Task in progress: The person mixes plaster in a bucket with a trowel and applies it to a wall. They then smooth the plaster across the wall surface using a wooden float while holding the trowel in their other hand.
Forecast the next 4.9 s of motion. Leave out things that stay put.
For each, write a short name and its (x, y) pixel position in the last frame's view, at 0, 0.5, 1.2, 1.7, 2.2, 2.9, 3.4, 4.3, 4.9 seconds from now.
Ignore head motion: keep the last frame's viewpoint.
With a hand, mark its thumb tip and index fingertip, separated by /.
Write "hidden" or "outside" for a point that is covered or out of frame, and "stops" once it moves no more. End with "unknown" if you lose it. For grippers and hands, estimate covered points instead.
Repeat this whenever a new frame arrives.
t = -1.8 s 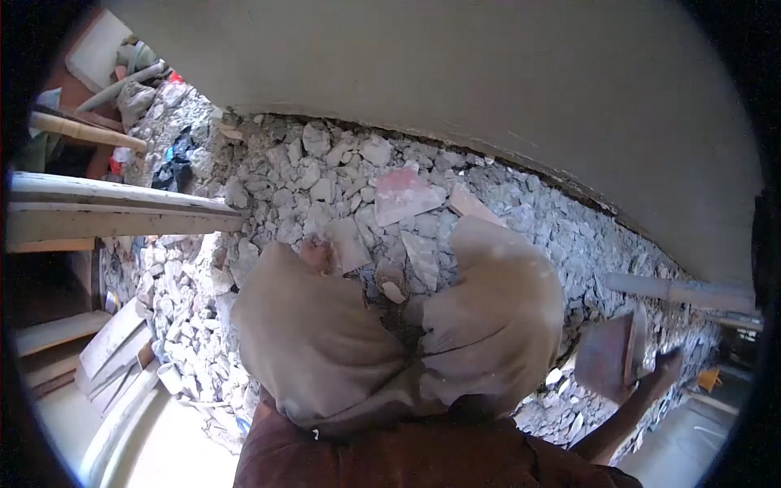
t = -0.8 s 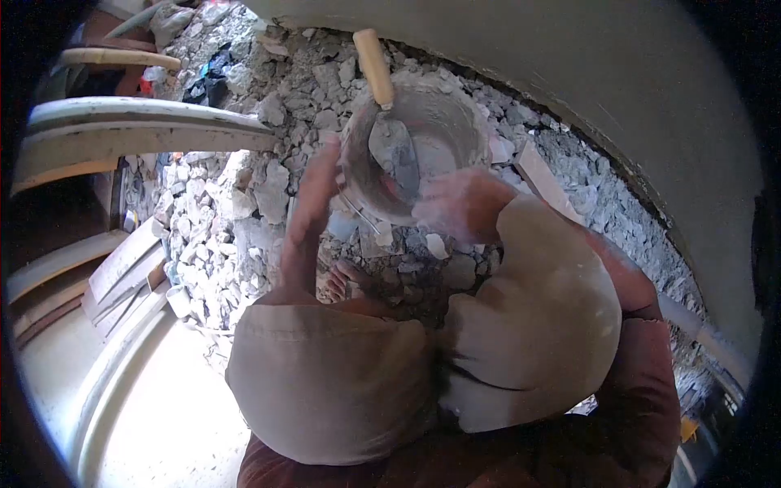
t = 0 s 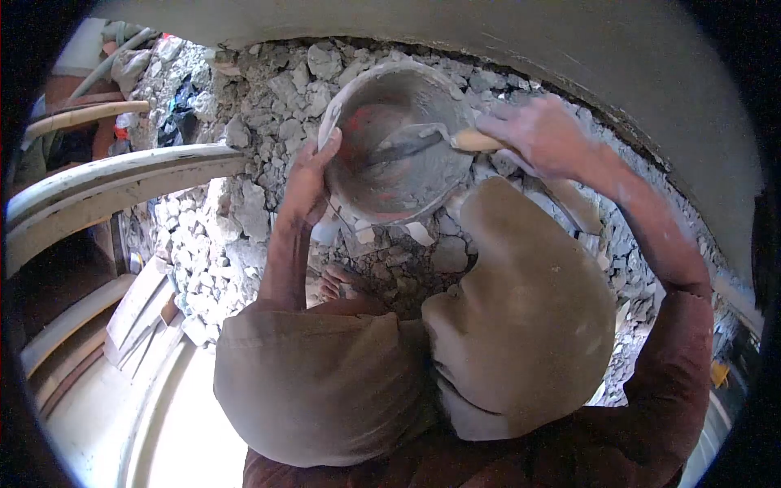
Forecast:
plaster-coated bucket: (395, 143) (426, 140) (434, 141) (437, 154) (436, 149) (430, 153) (390, 141) (297, 111) (525, 154)
wooden-handled trowel: (437, 139) (449, 152) (450, 168) (484, 157) (449, 184) (454, 184) (461, 159) (457, 55) (625, 107)
left hand: (336, 129)/(347, 125) (383, 110)/(385, 111) (411, 115)/(402, 108) (444, 140)/(431, 105) (408, 130)/(403, 112) (412, 140)/(403, 112) (334, 142)/(344, 135) (242, 145)/(258, 125) (473, 88)/(472, 95)
right hand: (507, 151)/(489, 128) (524, 173)/(503, 161) (539, 194)/(517, 178) (537, 190)/(520, 163) (516, 216)/(496, 190) (535, 222)/(515, 191) (550, 214)/(533, 177) (560, 152)/(527, 113) (677, 266)/(658, 207)

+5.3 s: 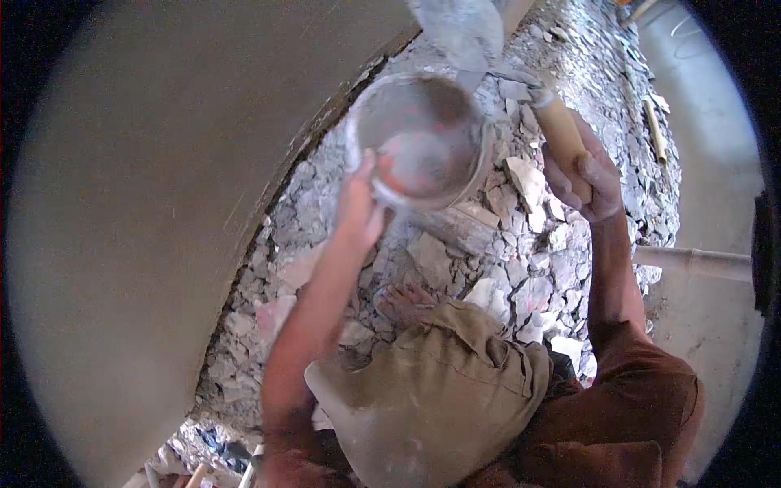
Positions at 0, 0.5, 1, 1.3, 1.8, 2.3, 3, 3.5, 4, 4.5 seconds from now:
plaster-coated bucket: (417, 142) (444, 134) (445, 130) (445, 130) (445, 130) (445, 130) (445, 130) hidden hidden hidden
wooden-handled trowel: (482, 49) (451, 66) (345, 162) (227, 231) (210, 398) (239, 463) (261, 442) (247, 436) (250, 454) (253, 453)
wooden plastering float: (454, 229) (454, 229) (454, 229) (444, 214) (455, 208) hidden hidden (185, 397) outside outside
left hand: (368, 152)/(383, 152) (424, 146)/(428, 162) (404, 233)/(396, 219) (311, 287)/(293, 264) (272, 429)/(255, 416) (284, 462)/(280, 456) (299, 442)/(297, 440) (286, 437)/(282, 438) (285, 457)/(275, 458) (293, 455)/(280, 457)
right hand: (586, 152)/(541, 110) (552, 157)/(513, 132) (409, 251)/(396, 221) (461, 215)/(461, 194) (474, 198)/(478, 179) (482, 167)/(472, 166) (427, 236)/(423, 216) (207, 413)/(181, 379) (203, 484)/(192, 475) (189, 477)/(180, 470)

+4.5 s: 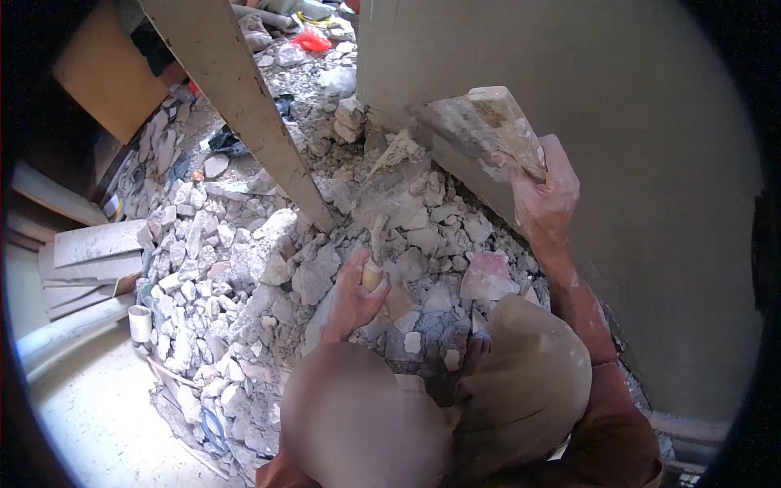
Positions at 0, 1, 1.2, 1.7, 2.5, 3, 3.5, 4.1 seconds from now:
wooden-handled trowel: (383, 217) (336, 298) (335, 302) (336, 303) (352, 311) stops
wooden plastering float: (484, 132) (380, 103) (378, 105) (375, 101) (370, 103) (363, 96) (364, 101) (368, 106)
left hand: (384, 281)/(369, 255) (363, 341)/(356, 330) (362, 346)/(358, 340) (363, 350)/(357, 341) (376, 357)/(371, 349) stops
right hand: (504, 154)/(530, 156) (399, 104)/(404, 93) (398, 108)/(403, 98) (398, 104)/(403, 97) (393, 105)/(395, 102) (388, 102)/(390, 99) (385, 107)/(384, 101) (380, 105)/(382, 99)

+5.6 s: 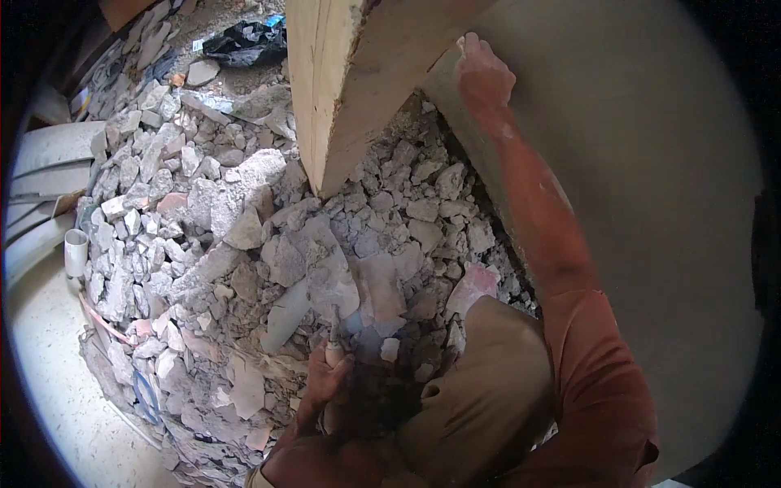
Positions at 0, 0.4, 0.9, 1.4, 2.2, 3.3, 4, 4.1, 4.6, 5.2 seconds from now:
wooden-handled trowel: (333, 293) (333, 294) (334, 292) (332, 291) (333, 293) (332, 291) (365, 277) (376, 266) (385, 250) (368, 238)
wooden plastering float: (461, 45) (434, 67) (451, 49) (451, 50) (432, 69) (436, 64) (512, 93) (509, 154) (472, 208) (465, 233)
left hand: (350, 356)/(344, 348) (352, 356)/(345, 350) (354, 356)/(347, 349) (351, 356)/(345, 346) (349, 354)/(343, 348) (351, 355)/(344, 346) (372, 344)/(358, 326) (380, 335)/(362, 317) (386, 321)/(365, 290) (376, 316)/(352, 285)
right hand: (465, 59)/(469, 51) (445, 81)/(447, 76) (459, 65)/(463, 60) (467, 63)/(469, 58) (439, 80)/(445, 75) (447, 77)/(451, 71) (520, 121)/(533, 102) (518, 174)/(527, 151) (495, 242)/(499, 213) (487, 261)/(492, 235)

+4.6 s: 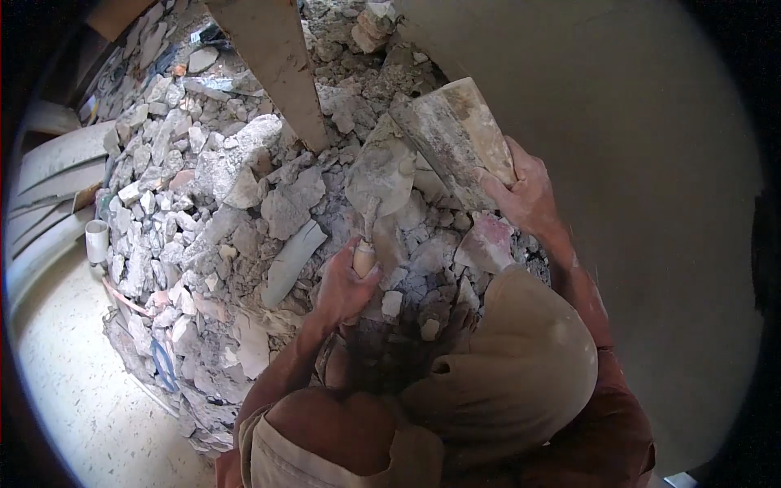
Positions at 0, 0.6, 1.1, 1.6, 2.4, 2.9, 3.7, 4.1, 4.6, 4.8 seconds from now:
wooden-handled trowel: (376, 195) (358, 185) (362, 191) (352, 235) (355, 247) (350, 245) stops
wooden plastering float: (455, 140) (450, 168) (472, 142) (452, 36) (448, 13) (437, 6) (441, 0) (411, 19) outside outside
left hand: (378, 269)/(359, 239) (368, 264)/(346, 234) (368, 268)/(347, 239) (367, 300)/(353, 283) (369, 311)/(359, 293) (365, 310)/(358, 299) (364, 308)/(357, 302) (363, 310)/(355, 294) (363, 307)/(357, 303) (364, 306)/(356, 303)
right hand: (484, 176)/(487, 145) (476, 196)/(481, 168) (487, 171)/(499, 160) (468, 60)/(479, 49) (466, 35)/(472, 35) (459, 30)/(460, 28) (454, 17)/(460, 14) (421, 26)/(423, 19) outside outside

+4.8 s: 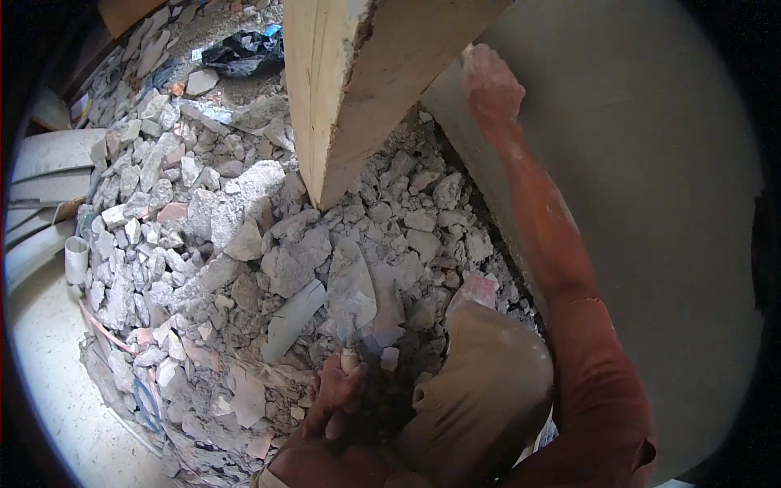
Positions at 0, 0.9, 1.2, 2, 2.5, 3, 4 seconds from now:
wooden plastering float: (467, 51) (470, 59) (471, 62) (483, 44) (492, 32) (447, 101) (441, 87)
right hand: (470, 68)/(475, 62) (463, 58)/(468, 52) (481, 54)/(489, 49) (468, 62)/(471, 59) (496, 48)/(505, 42) (462, 126)/(467, 120) (459, 101)/(464, 98)

